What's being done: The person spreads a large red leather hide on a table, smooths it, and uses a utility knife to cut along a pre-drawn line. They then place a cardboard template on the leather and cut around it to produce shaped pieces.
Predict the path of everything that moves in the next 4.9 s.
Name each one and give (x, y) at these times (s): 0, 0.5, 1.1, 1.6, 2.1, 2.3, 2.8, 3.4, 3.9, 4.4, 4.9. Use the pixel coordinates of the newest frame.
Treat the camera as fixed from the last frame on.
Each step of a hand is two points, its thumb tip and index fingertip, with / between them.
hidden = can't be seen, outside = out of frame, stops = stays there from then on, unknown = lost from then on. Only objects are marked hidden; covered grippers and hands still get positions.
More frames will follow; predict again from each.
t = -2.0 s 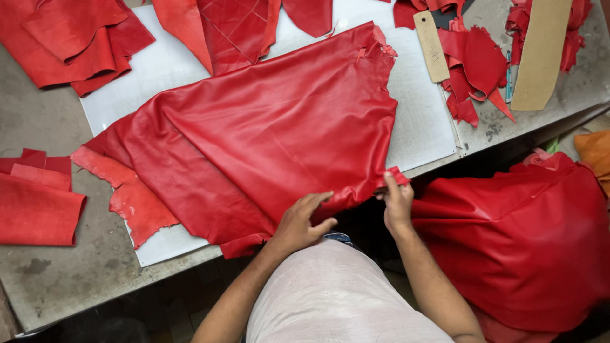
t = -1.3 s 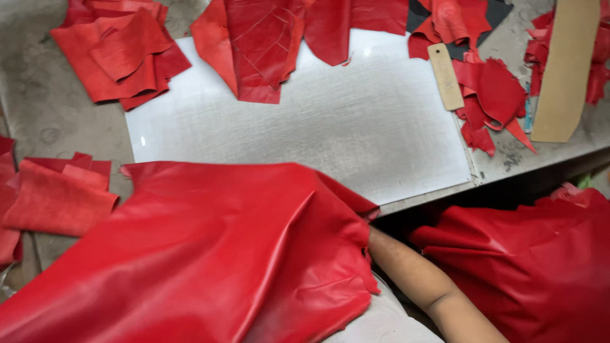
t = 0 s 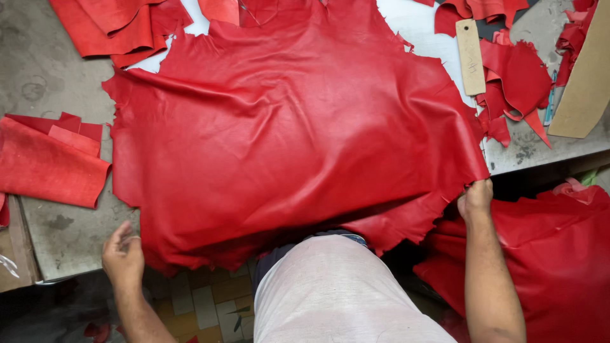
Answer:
large red leather hide: (295, 138) (290, 130) (272, 124) (288, 157) (307, 162) (305, 165) (309, 156) (285, 143) stops
long red leather piece with rounded end: (224, 11) (224, 11) (224, 11) (224, 11) (224, 11) (224, 11) (224, 11) (224, 11) outside outside (192, 149)
left hand: (136, 234)/(129, 224) (112, 192)/(100, 196) (124, 204)/(101, 205) (189, 203)/(170, 184) (279, 148)/(244, 127) (364, 137)/(333, 108) (409, 153)/(405, 117) (198, 142)/(163, 117) (185, 9)/(171, 3) outside (289, 192)/(288, 178)
right hand: (474, 164)/(469, 153) (465, 148)/(472, 139) (444, 134)/(465, 115) (461, 157)/(492, 142) (487, 181)/(512, 162) (508, 180)/(534, 159) (395, 149)/(409, 115) (256, 116)/(255, 68) (317, 129)/(342, 95) (345, 135)/(371, 107) (352, 143)/(341, 128)

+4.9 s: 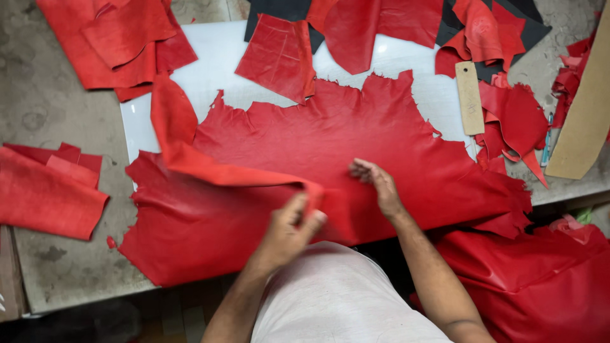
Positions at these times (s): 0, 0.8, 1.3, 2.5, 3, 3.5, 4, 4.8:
long red leather piece with rounded end: (234, 174) (305, 201) (310, 158) (269, 170) (259, 125) (232, 62) stops
long tapered red leather panel: (372, 24) (372, 24) (372, 24) (372, 24) (372, 24) (391, 13) (381, 231) (294, 110)
left hand: (318, 216)/(316, 202) (217, 217)/(192, 205) (175, 218)/(181, 213) (195, 202)/(167, 190) (240, 123)/(242, 110) (251, 98)/(224, 54) (316, 219)/(288, 167) (191, 202)/(184, 201)
right hand: (371, 171)/(359, 156) (441, 186)/(437, 167) (449, 123)/(455, 104) (389, 159)/(383, 150) (367, 97)/(372, 79) (405, 9)/(410, 12) (331, 340)/(310, 335) (440, 98)/(443, 70)

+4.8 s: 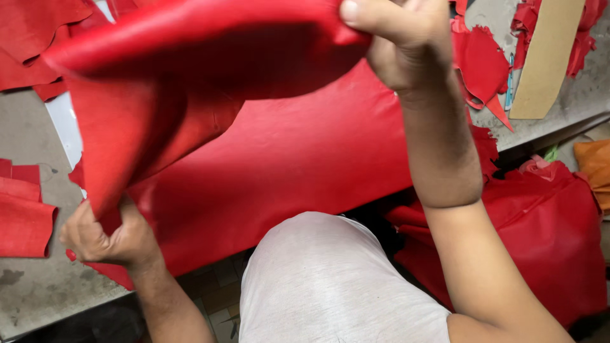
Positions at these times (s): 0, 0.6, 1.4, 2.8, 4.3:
large red leather hide: (291, 157) (291, 157) (291, 157) (264, 166) (270, 163)
long tapered red leather panel: (191, 71) (254, 154) (261, 145) (263, 156) (261, 146)
left hand: (118, 197)/(106, 198) (196, 212)/(165, 190) (84, 206)/(67, 201) (98, 201)/(90, 208) (170, 187)/(131, 174)
right hand: (342, 29)/outside (370, 98)/(379, 72) (369, 78)/(372, 66) (411, 114)/(410, 99) (359, 100)/(367, 71)

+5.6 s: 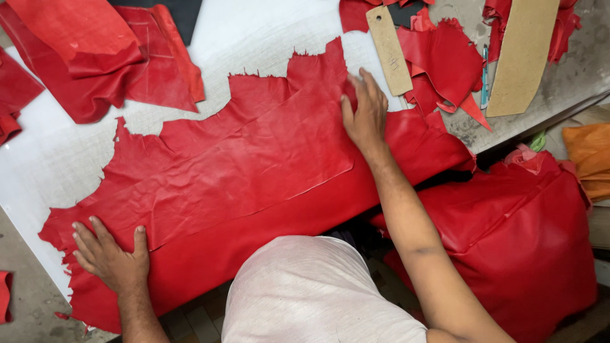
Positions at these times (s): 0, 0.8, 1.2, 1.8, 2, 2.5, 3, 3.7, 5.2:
large red leather hide: (248, 191) (248, 191) (248, 191) (248, 191) (248, 191) (248, 191) (244, 184) (250, 181) (254, 177)
long tapered red leather panel: (234, 171) (234, 171) (234, 171) (238, 174) (262, 161) (251, 170) (233, 162) stops
left hand: (143, 228)/(92, 218) (143, 227)/(92, 215) (143, 226)/(94, 214) (109, 233)/(91, 235) (161, 258)/(159, 248) (97, 239)/(69, 237) (84, 280)/(79, 293) (79, 241)/(80, 250) (140, 241)/(118, 236)
right hand: (340, 97)/(350, 72) (338, 84)/(345, 61) (300, 130)/(310, 90) (306, 128)/(312, 90) (302, 125)/(307, 88) (306, 125)/(310, 89) (301, 123)/(305, 86) (299, 124)/(304, 87) (419, 105)/(424, 93)

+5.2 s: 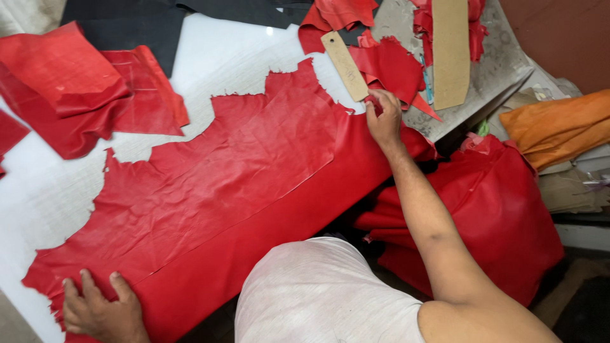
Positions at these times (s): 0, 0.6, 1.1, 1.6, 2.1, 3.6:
blue utility knife: (427, 81) (413, 74) (423, 48) (87, 250) (78, 287) (89, 276)
left hand: (115, 284)/(88, 285) (105, 290)/(78, 288) (100, 298)/(66, 305) (101, 300)/(65, 311) (97, 298)/(63, 308) (55, 335)/(30, 327)
right hand: (368, 102)/(370, 91) (413, 82)/(418, 69) (398, 64)/(402, 50) (62, 281)/(36, 291) (38, 314)/(28, 335) (61, 304)/(38, 316)

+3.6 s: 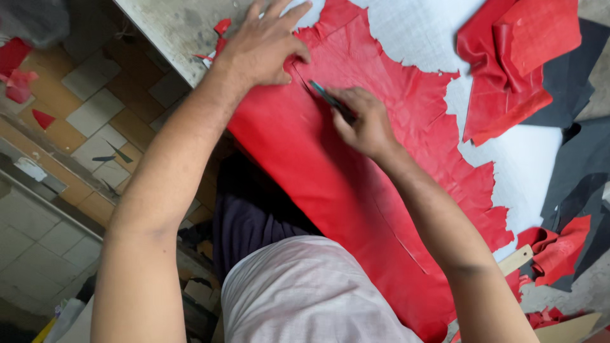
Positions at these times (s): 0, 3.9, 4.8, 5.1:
blue utility knife: (329, 99) (445, 304) (305, 90) (261, 25)
left hand: (286, 84)/(304, 62) (231, 24)/(217, 12) (246, 26)/(227, 26) (245, 32)/(227, 32)
right hand: (337, 111)/(332, 91) (427, 293)/(439, 284) (302, 107)/(302, 82) (276, 60)/(267, 35)

